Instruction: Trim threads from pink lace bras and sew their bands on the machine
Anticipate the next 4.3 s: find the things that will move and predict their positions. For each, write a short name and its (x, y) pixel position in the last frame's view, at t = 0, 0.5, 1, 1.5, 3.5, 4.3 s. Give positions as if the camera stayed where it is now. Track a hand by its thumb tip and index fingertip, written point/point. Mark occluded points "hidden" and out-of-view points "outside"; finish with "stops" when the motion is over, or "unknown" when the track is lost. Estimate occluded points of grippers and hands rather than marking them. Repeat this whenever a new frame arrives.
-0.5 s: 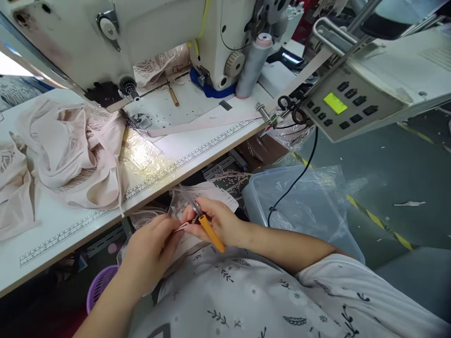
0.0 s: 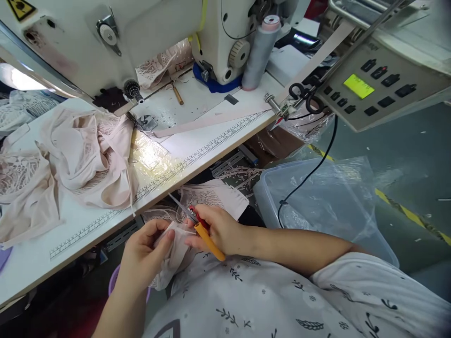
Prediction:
orange and red scissors: (196, 223) (203, 222) (220, 231) (221, 230) (317, 135) (126, 156)
pink lace bra: (185, 221) (185, 230) (184, 228) (183, 228) (178, 235) (152, 259)
pink lace bra: (88, 155) (88, 155) (88, 155) (88, 155) (88, 155) (38, 162)
left hand: (175, 230)/(171, 233) (188, 234)/(188, 240) (186, 228)/(184, 238) (186, 226)/(183, 237) (183, 285)/(186, 262) outside
right hand: (182, 250)/(198, 229) (196, 252)/(212, 232) (218, 265)/(233, 238) (221, 265)/(236, 237) (287, 144)/(322, 150) (120, 180)/(131, 172)

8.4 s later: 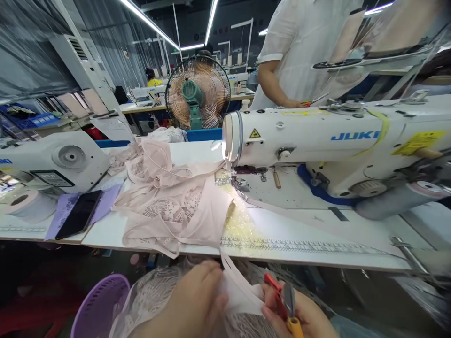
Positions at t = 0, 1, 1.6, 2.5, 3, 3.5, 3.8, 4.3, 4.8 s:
orange and red scissors: (288, 310) (276, 299) (248, 292) (272, 321) outside hidden outside (311, 320) (288, 291)
pink lace bra: (236, 300) (230, 314) (218, 325) (233, 317) outside hidden outside (243, 318) (253, 299)
left hand: (218, 293)/(223, 277) (229, 288)/(226, 307) (221, 301)/(215, 318) (218, 293)/(227, 289) outside unknown
right hand: (262, 299)/(269, 310) (275, 333)/(284, 325) (257, 335)/(267, 308) outside/(255, 315) outside unknown

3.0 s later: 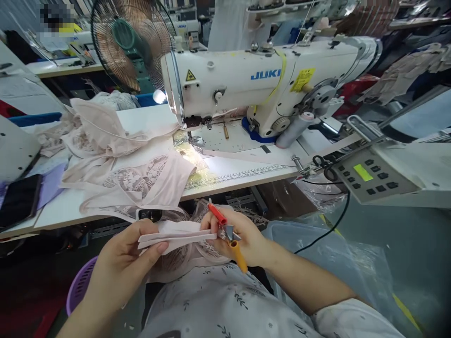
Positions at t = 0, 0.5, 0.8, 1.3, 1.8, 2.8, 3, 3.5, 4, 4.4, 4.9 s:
orange and red scissors: (230, 237) (202, 282) (244, 237) (236, 210) (225, 201) (229, 214) (230, 216) (231, 217) (236, 211) (232, 212) (232, 193)
pink lace bra: (182, 252) (147, 305) (197, 254) (192, 237) (193, 232) (195, 232) (200, 231) (200, 230) (201, 230) (208, 229) (202, 234)
left hand: (165, 240)/(155, 246) outside/(52, 332) (184, 245)/(181, 240) (189, 207)/(186, 208) (197, 201)/(201, 193) (208, 198)/(205, 204) (210, 200)/(206, 207) (209, 203)/(202, 209) (210, 205)/(205, 211) (211, 219)/(212, 196) unknown
right hand: (211, 244)/(216, 236) (159, 327)/(183, 288) (222, 245)/(232, 238) (215, 213)/(224, 211) (216, 203)/(218, 199) unknown

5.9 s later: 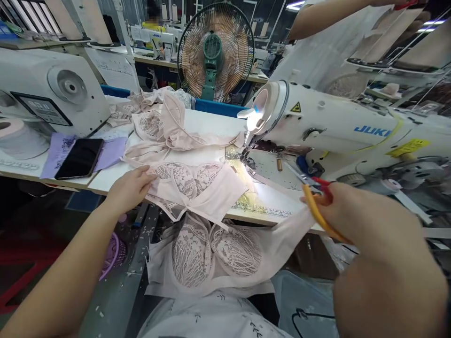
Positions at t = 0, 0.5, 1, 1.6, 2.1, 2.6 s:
orange and red scissors: (314, 194) (296, 218) (222, 214) (289, 250) (315, 260) (329, 253)
pink lace bra: (211, 253) (215, 272) stops
pink lace bra: (192, 186) (193, 187) (195, 188) (216, 221) (226, 232) (176, 280)
left hand: (149, 182)/(154, 175) (149, 183)/(150, 183) (142, 208)/(147, 206) (206, 190)/(203, 189) (215, 198)/(203, 202) (137, 229)/(141, 226)
right hand: (307, 195)/(331, 210) (282, 219)/(287, 219) (228, 220)/(223, 216) (279, 250)/(289, 251) (288, 253)/(304, 258) (303, 255)/(304, 249)

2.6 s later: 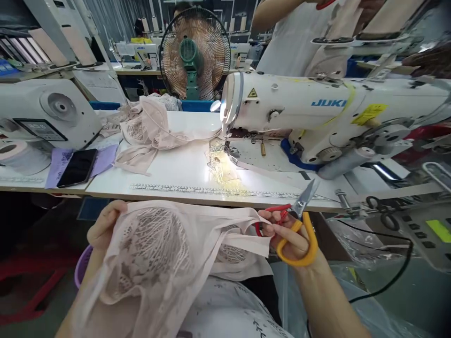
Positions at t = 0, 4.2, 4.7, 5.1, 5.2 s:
orange and red scissors: (295, 221) (308, 230) (305, 270) (291, 244) (287, 236)
pink lace bra: (162, 258) (189, 236) (219, 255) (218, 246) (221, 245)
right hand: (273, 226)/(277, 222) (279, 230)/(286, 227) (279, 258)/(281, 260) unknown

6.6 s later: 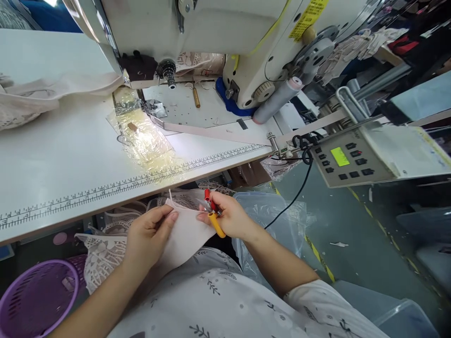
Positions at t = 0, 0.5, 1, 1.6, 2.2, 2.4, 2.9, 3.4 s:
orange and red scissors: (211, 212) (228, 211) (206, 220) (209, 225) (218, 230) (219, 231) (221, 232) (229, 208)
pink lace bra: (162, 246) (173, 245) (169, 256) (164, 258) (161, 261) (160, 264) (159, 263) (161, 258)
left hand: (174, 214)/(177, 215) (167, 215)/(162, 213) unknown
right hand: (194, 221)/(204, 212) (206, 216)/(214, 211) (204, 229)/(206, 222) (191, 242)/(202, 226) (221, 268)/(225, 237) (222, 269)/(232, 239) (219, 266)/(238, 237) (212, 239)/(227, 223)

